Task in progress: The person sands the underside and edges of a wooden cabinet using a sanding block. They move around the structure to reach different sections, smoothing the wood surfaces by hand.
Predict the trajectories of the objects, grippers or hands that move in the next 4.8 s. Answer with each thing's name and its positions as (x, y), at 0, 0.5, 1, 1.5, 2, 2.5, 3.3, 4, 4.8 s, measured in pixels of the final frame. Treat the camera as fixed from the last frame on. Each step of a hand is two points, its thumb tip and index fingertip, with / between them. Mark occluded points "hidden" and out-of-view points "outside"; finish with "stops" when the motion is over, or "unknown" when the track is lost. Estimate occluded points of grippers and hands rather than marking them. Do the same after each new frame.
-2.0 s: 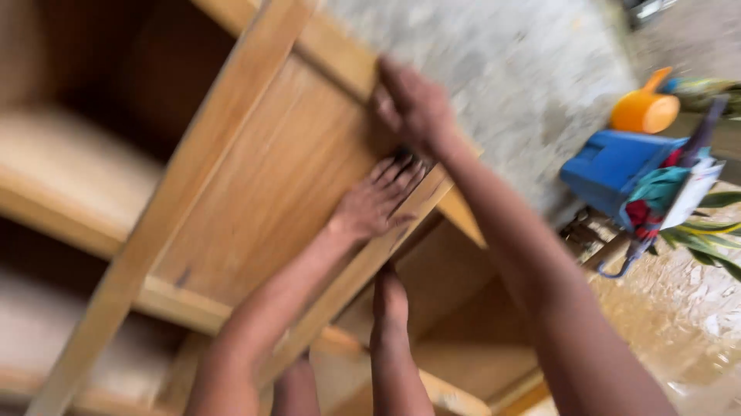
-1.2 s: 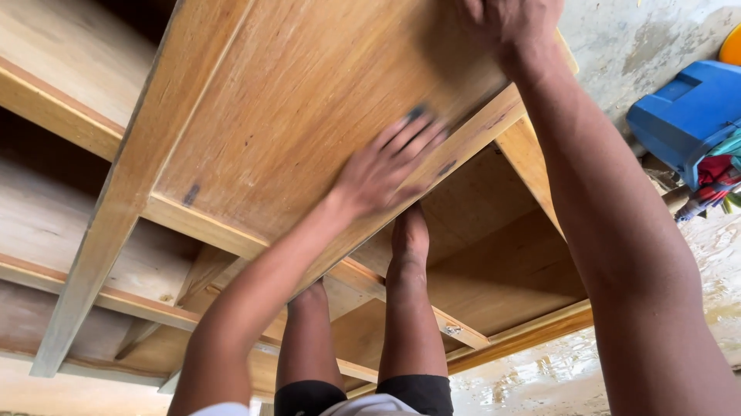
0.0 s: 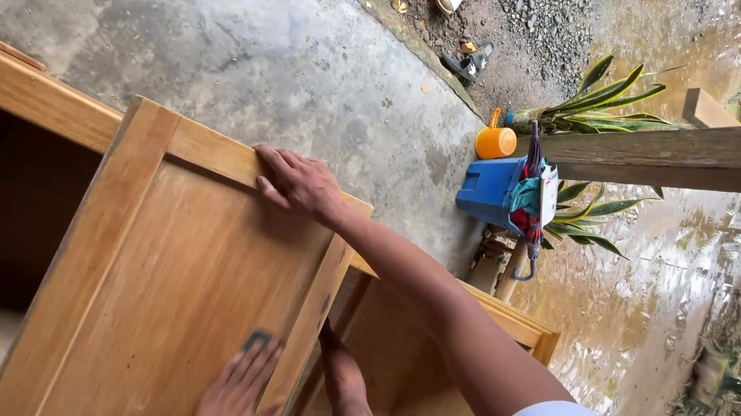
dark grey sanding pad: (259, 347) (268, 346) (295, 266) outside outside outside (243, 382) (194, 393) (242, 274)
left hand: (282, 390)/(281, 349) (298, 388)/(287, 343) (326, 317)/(316, 270) outside outside outside outside outside outside
right hand: (261, 179)/(259, 147) (262, 181)/(259, 149) (259, 191)/(250, 152) outside outside outside (289, 385)/(245, 402) outside/(197, 415) (219, 347)/(213, 300)

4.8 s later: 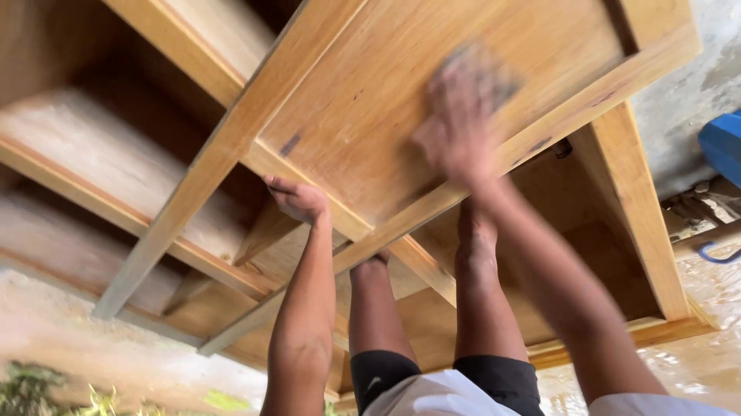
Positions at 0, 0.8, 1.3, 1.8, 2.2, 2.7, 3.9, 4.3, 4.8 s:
dark grey sanding pad: (477, 76) (509, 51) (515, 12) outside outside hidden (491, 54) (418, 154) (367, 196)
right hand: (417, 139)/(433, 90) (450, 104)/(465, 60) (444, 57)/(450, 14) unknown

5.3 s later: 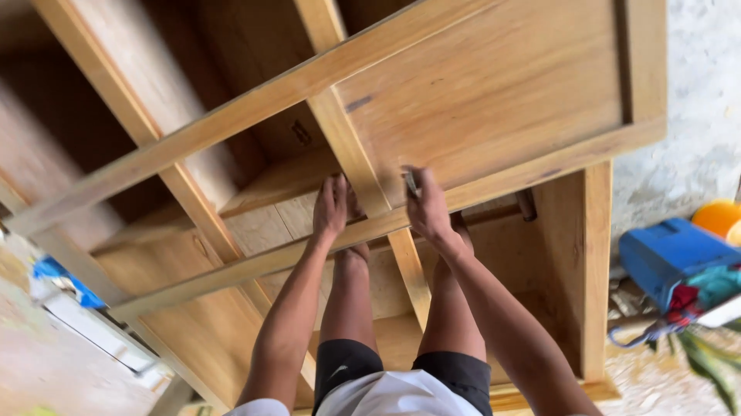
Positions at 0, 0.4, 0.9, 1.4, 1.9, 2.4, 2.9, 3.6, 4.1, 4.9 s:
dark grey sanding pad: (411, 181) (445, 177) (406, 192) (327, 224) (269, 245) (306, 230) (310, 222) (320, 215) (299, 228) (265, 252)
left hand: (340, 179)/(342, 184) (338, 217)/(337, 236) (335, 229)/(335, 225) (269, 246)/(267, 243) (163, 285)/(171, 305) (158, 284)/(164, 302) (171, 286)/(174, 303) (175, 300)/(177, 298) (176, 285)/(182, 306) (164, 280)/(181, 299)
right hand: (408, 191)/(412, 180) (430, 189)/(440, 157) (408, 196)/(406, 192) (338, 227)/(327, 222) (286, 249)/(266, 242) (305, 241)/(293, 230) (305, 230)/(307, 221) (319, 231)/(309, 218) (299, 239)/(295, 228) (285, 253)/(259, 248)

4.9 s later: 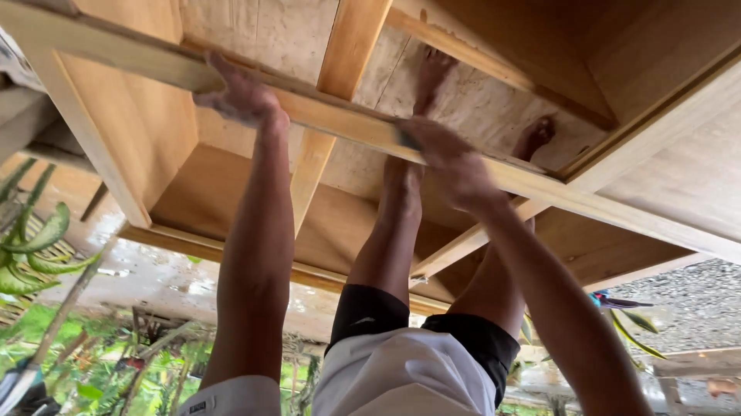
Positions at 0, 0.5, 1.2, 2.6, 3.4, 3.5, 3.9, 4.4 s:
dark grey sanding pad: (411, 136) (351, 119) (241, 89) (193, 73) (31, 31) (7, 25) (36, 15) hidden
left hand: (209, 58)/(197, 91) (215, 59)/(201, 99) (267, 112)/(297, 120) (281, 113)/(292, 125) (276, 113)/(278, 110) (271, 114)/(277, 114) stops
right hand: (442, 161)/(407, 125) (369, 133)/(354, 112) (263, 106)/(236, 84) (206, 84)/(177, 55) unknown

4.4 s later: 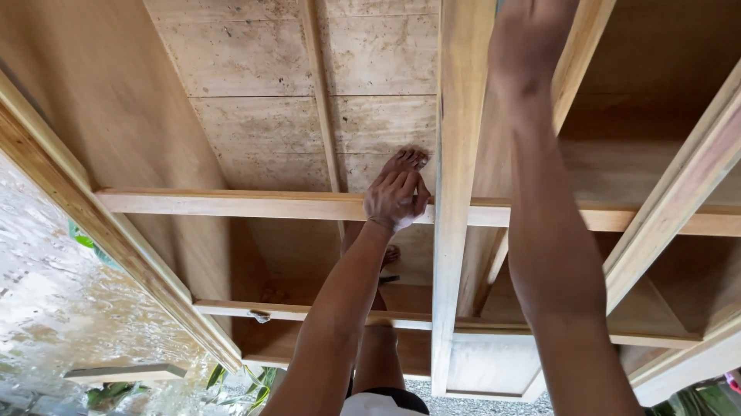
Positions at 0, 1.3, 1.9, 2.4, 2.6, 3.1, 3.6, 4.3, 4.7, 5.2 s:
dark grey sanding pad: hidden hidden (463, 275) (461, 278) (474, 310) (463, 304) (514, 333) (495, 319) (489, 323) (503, 317)
left hand: (420, 181)/(414, 185) (419, 179)/(416, 183) (417, 178)/(411, 188) (426, 183)/(417, 173) (429, 186)/(416, 180) (460, 262)/(471, 256) (451, 312)/(462, 302) (475, 264)/(463, 267) (495, 244)/(479, 246) (498, 244)/(479, 249)

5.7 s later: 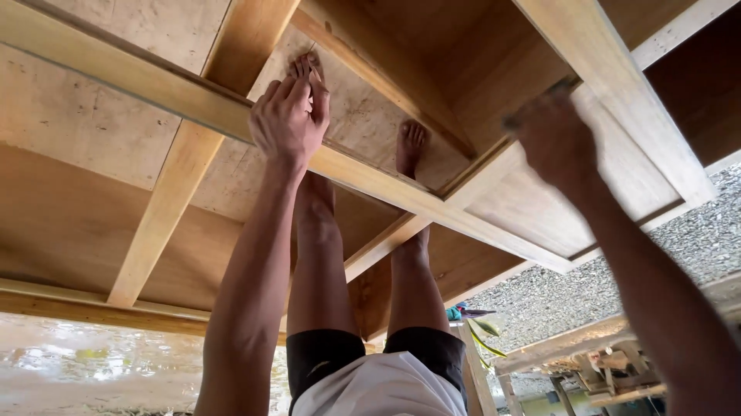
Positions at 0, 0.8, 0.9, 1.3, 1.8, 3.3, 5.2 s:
dark grey sanding pad: (541, 104) (591, 96) (608, 135) (464, 266) (505, 252) (589, 58) hidden
left hand: (313, 78)/(312, 94) (325, 82)/(321, 105) (378, 112)/(378, 117) (489, 204)/(482, 175) (542, 163)/(542, 133) (338, 109)/(339, 84) outside
right hand: (513, 138)/(507, 126) (578, 106)/(572, 118) (617, 135)/(600, 165) (481, 260)/(476, 281) (522, 250)/(503, 252) (568, 75)/(591, 36) unknown

